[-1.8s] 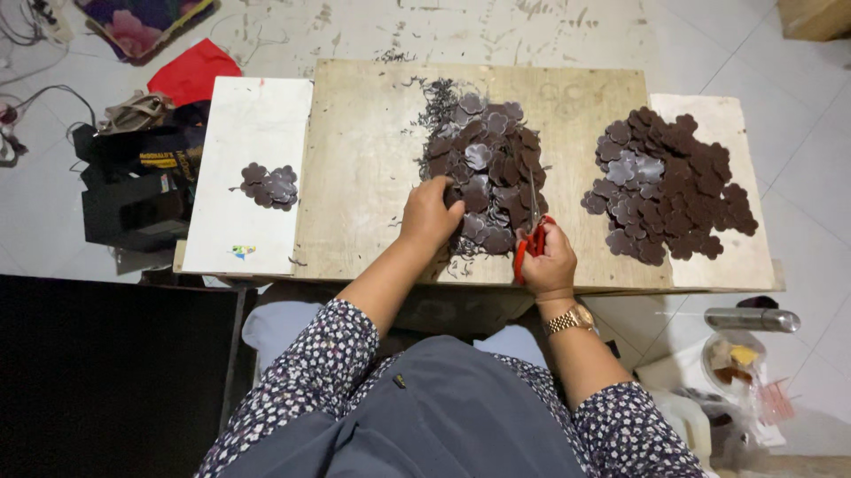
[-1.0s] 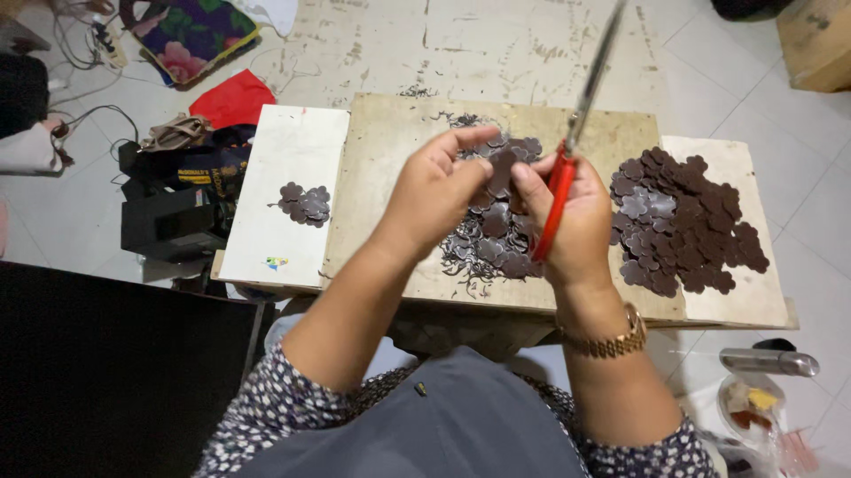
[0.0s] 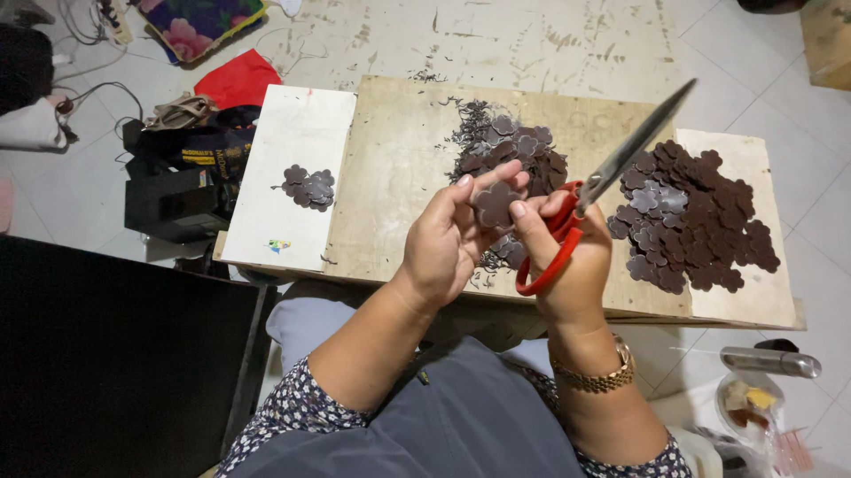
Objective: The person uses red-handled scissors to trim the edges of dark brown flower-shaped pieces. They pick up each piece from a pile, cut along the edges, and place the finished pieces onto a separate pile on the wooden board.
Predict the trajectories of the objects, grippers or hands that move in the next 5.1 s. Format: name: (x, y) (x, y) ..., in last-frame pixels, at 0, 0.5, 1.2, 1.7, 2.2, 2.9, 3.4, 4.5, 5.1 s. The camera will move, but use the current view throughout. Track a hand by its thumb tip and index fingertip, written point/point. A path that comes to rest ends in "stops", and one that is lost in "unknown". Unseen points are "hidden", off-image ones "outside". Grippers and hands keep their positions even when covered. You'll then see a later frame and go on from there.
red-handled scissors: (585, 194) (547, 211) (506, 244) (504, 248) (505, 255) (499, 252) stops
dark brown flower-shaped piece: (496, 204) (490, 190) (478, 189) (479, 194) (479, 198) (479, 196) (477, 194) (480, 202) (472, 197)
left hand: (463, 181)/(515, 165) (484, 186)/(492, 179) (478, 196)/(477, 182) (481, 206)/(479, 187) (481, 208)/(476, 187) (478, 208)/(467, 178) (477, 204)/(466, 176) (482, 215)/(468, 181) (474, 211)/(462, 177)
right hand: (520, 209)/(544, 214) (506, 225)/(523, 222) (514, 277)/(480, 271) (513, 285)/(479, 276) (524, 294)/(487, 290) (521, 285)/(486, 294) (516, 271)/(488, 294) (511, 281)/(475, 284) (508, 280)/(474, 291)

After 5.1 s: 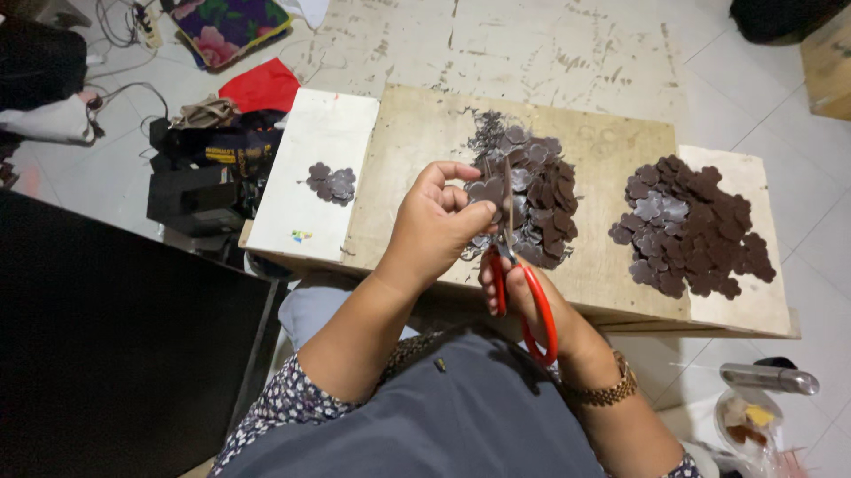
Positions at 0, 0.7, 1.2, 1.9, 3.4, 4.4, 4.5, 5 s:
red-handled scissors: (504, 244) (500, 254) (499, 251) (496, 253) (488, 257) (494, 262) stops
dark brown flower-shaped piece: (487, 194) (483, 203) (483, 208) (477, 207) (472, 212) (478, 218) (476, 215) (472, 218)
left hand: (488, 207)/(478, 176) (484, 211)/(479, 194) (483, 212)/(483, 212) (480, 213)/(482, 211) (472, 217)/(469, 219) (482, 221)/(483, 223) stops
right hand: (517, 270)/(484, 282) (509, 271)/(480, 286) (510, 273)/(476, 282) (507, 278)/(474, 287) (498, 276)/(463, 289) (503, 280)/(465, 286) (506, 280)/(463, 287) (504, 283)/(475, 292)

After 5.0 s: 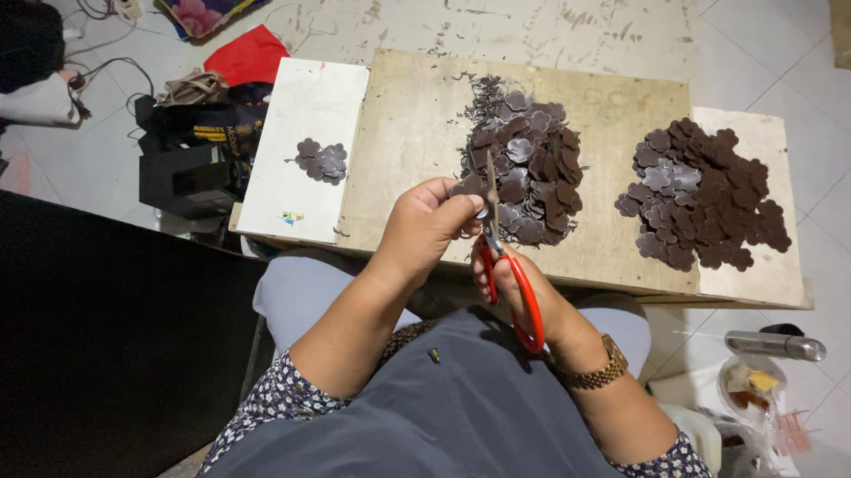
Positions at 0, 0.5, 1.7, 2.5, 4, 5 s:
dark brown flower-shaped piece: (469, 194) (477, 200) (489, 200) (483, 204) (480, 205) (471, 203)

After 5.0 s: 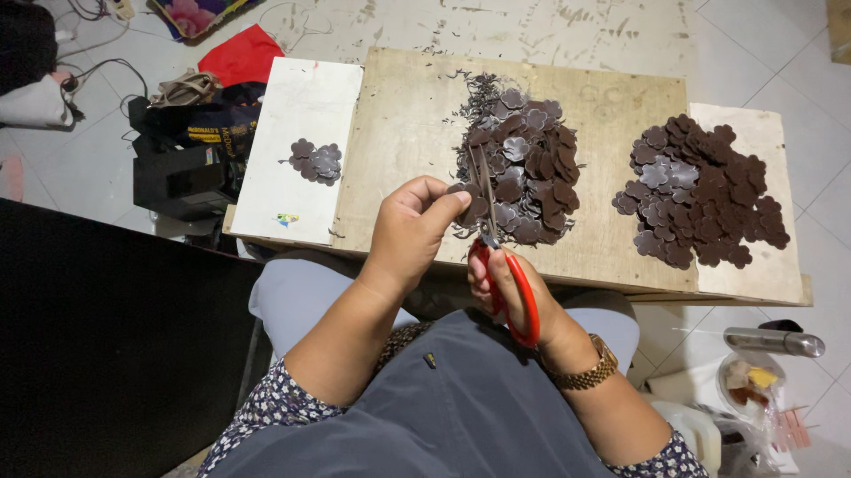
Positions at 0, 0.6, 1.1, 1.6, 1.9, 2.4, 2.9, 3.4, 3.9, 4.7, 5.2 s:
dark brown flower-shaped piece: (467, 203) (451, 204) (451, 186) (456, 184) (456, 184) (454, 184) (449, 186) stops
left hand: (462, 196)/(461, 202) (458, 197)/(458, 189) (458, 192)/(452, 182) (467, 190)/(458, 178) (467, 189)/(458, 179) (462, 192)/(454, 178) (459, 195)/(448, 177) stops
right hand: (497, 253)/(482, 282) (502, 247)/(471, 266) (482, 261)/(461, 273) (484, 254)/(467, 275) (490, 249)/(473, 279) (487, 254)/(474, 282) (489, 256)/(477, 283) (484, 257)/(473, 279) (486, 257)/(477, 281) (485, 259)/(472, 281) (485, 271)/(463, 286)

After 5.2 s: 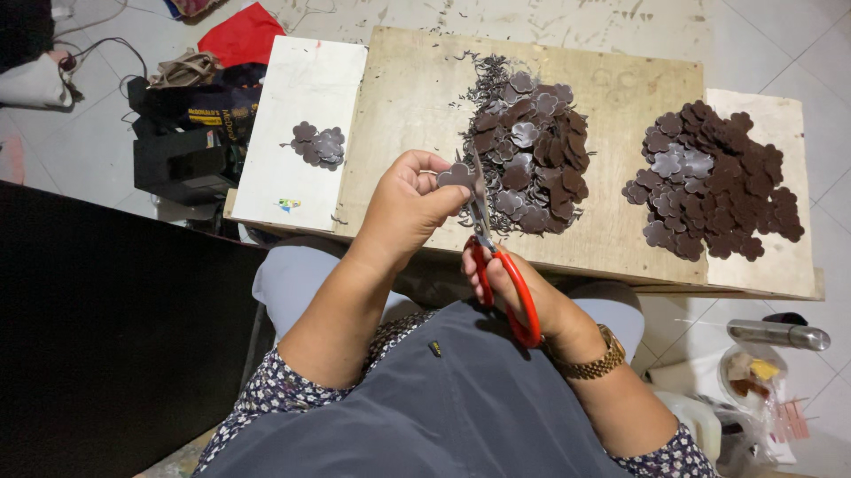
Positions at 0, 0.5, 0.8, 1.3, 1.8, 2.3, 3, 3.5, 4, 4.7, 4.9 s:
dark brown flower-shaped piece: (456, 178) (454, 177) (453, 177) (453, 179) (462, 183) (468, 188) (483, 203) (485, 202) (461, 190) (454, 181) (454, 181)
left hand: (462, 188)/(450, 166) (462, 190)/(446, 168) (457, 188)/(444, 167) (457, 191)/(443, 168) (467, 196)/(452, 175) (472, 197)/(468, 196) (478, 205)/(473, 203) (482, 203)/(476, 203) (456, 187)/(458, 182) stops
right hand: (491, 260)/(468, 275) (493, 252)/(476, 273) (492, 252)/(476, 275) (493, 257)/(476, 277) (489, 264)/(470, 272) (499, 262)/(469, 266) (509, 256)/(477, 266) (507, 251)/(485, 268) (489, 249)/(474, 259) (490, 254)/(469, 264) (489, 251)/(471, 266)

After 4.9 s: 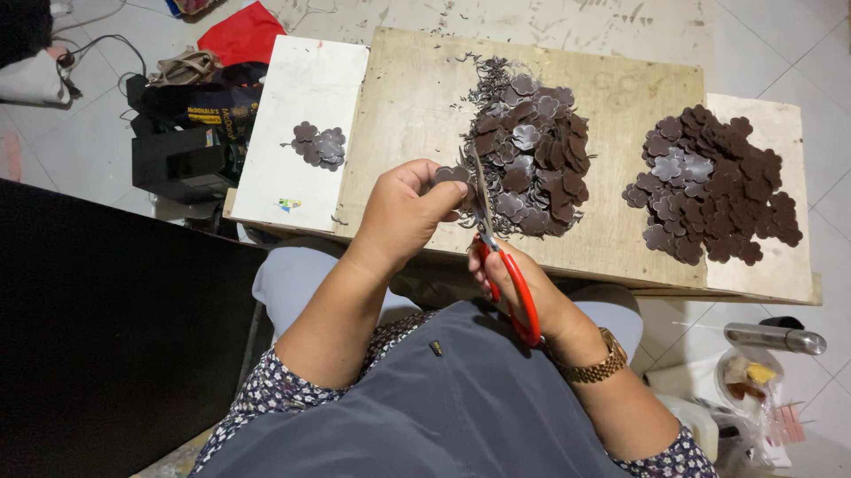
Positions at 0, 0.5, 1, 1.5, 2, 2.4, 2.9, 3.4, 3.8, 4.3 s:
left hand: (461, 184)/(460, 190) (462, 183)/(465, 183) (472, 190)/(473, 197) (469, 191)/(473, 200) (470, 191)/(474, 197) (469, 190)/(473, 198) (468, 186)/(473, 192) (473, 195)/(477, 202) (469, 197)/(474, 204) (462, 201)/(474, 202)
right hand: (489, 253)/(471, 268) (492, 250)/(476, 272) (494, 255)/(474, 270) (493, 267)/(473, 269) (495, 261)/(471, 271) (496, 253)/(477, 274) (495, 252)/(483, 275) (500, 255)/(477, 269) (502, 257)/(485, 280) (499, 271)/(467, 264)

